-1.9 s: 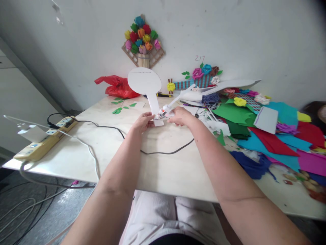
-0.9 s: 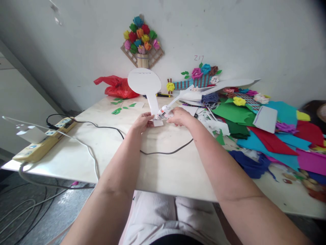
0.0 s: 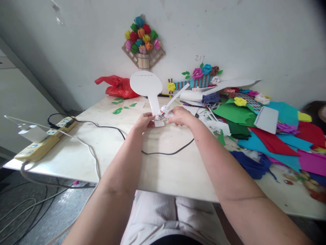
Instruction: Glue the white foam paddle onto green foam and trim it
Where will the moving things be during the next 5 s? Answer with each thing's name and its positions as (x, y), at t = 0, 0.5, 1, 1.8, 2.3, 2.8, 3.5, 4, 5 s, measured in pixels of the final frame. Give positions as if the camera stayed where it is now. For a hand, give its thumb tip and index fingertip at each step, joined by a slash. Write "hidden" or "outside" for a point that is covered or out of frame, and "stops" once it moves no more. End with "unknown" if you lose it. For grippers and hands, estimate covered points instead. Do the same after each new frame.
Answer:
white hot glue gun: (165, 111) (168, 105) (168, 106) (166, 108) stops
left hand: (158, 116)/(157, 116) (158, 115)/(156, 116) (156, 115)/(156, 113) (156, 116)/(157, 112) (157, 115)/(157, 113) (157, 115)/(157, 113) (158, 116)/(158, 113) (158, 116)/(157, 113) (156, 123)/(159, 112)
right hand: (167, 123)/(169, 120) (170, 117)/(172, 115) (170, 118)/(172, 116) (168, 121)/(169, 118) stops

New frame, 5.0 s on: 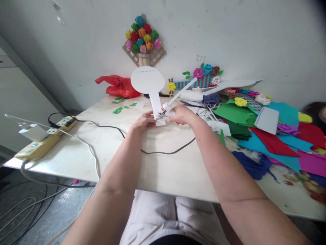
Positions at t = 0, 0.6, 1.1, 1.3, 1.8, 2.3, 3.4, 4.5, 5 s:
white foam paddle: (151, 88) (152, 90) (153, 90) (153, 90) (154, 90) (155, 90) (154, 89) (154, 81) (155, 87)

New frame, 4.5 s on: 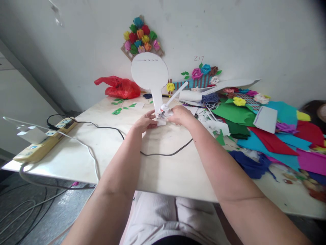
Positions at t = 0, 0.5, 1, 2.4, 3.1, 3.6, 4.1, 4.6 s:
white foam paddle: (153, 82) (153, 87) (153, 87) (153, 88) (153, 89) (153, 89) (153, 89) (154, 86)
white hot glue gun: (164, 110) (164, 110) (165, 110) (166, 110) (166, 110) (166, 110) (166, 108) (178, 96)
right hand: (167, 120)/(169, 116) (166, 119)/(169, 116) (168, 120)/(169, 117) (168, 121)/(168, 119) (168, 121)/(168, 119) (167, 121)/(168, 119) (168, 119)/(169, 117) (171, 103)/(174, 105)

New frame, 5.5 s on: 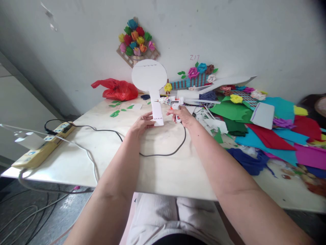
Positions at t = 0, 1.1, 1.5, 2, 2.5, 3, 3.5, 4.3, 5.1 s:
white foam paddle: (152, 84) (166, 97) (171, 91) (173, 97) (164, 88) (158, 91) (156, 89) (158, 89) (169, 84)
white hot glue gun: (172, 101) (170, 106) (170, 107) (170, 107) (176, 103) (170, 107) (167, 109) (164, 109) (164, 110)
left hand: (156, 123)/(156, 111) (157, 120)/(159, 114) (164, 121)/(159, 117) (166, 121)/(159, 123) (147, 114)/(158, 118) (142, 113)/(155, 116) stops
right hand: (167, 110)/(170, 112) (165, 116)/(166, 116) (164, 116)/(167, 116) (163, 114)/(166, 115) (169, 108)/(169, 110) (164, 116)/(168, 118) (161, 118)/(165, 119) (160, 118)/(164, 119) (159, 119)/(162, 120)

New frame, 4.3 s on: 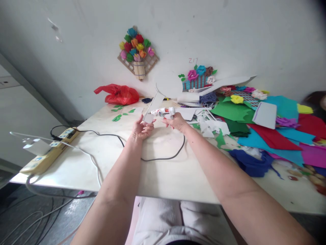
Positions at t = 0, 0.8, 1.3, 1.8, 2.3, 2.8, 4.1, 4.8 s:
white foam paddle: (158, 93) (169, 88) (169, 88) (163, 87) (162, 67) (159, 73) (154, 82) (154, 85)
left hand: (142, 115)/(155, 118) (143, 115)/(155, 118) (144, 116)/(155, 118) (146, 114)/(154, 118) (155, 113)/(152, 114) (149, 111)/(156, 116) (145, 115)/(154, 116) (146, 116)/(154, 116)
right hand: (161, 121)/(165, 122) (160, 122)/(163, 123) (160, 122)/(164, 123) (160, 121)/(165, 123) (168, 120)/(170, 124) (165, 120)/(169, 124) (161, 122)/(164, 123) (159, 123)/(164, 125)

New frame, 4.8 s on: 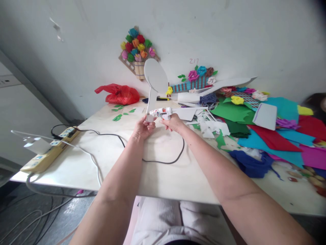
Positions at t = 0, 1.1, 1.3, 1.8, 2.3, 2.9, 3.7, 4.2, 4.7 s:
white foam paddle: (155, 85) (136, 81) (136, 78) (146, 83) (153, 84) (154, 81) (154, 81) (152, 83) (146, 84)
right hand: (159, 123)/(164, 125) (161, 121)/(165, 122) (163, 120)/(168, 122) (163, 120)/(168, 122) (163, 121)/(167, 122) (163, 121)/(166, 122) (162, 122)/(164, 122) (162, 122)/(165, 123) (166, 118)/(169, 119)

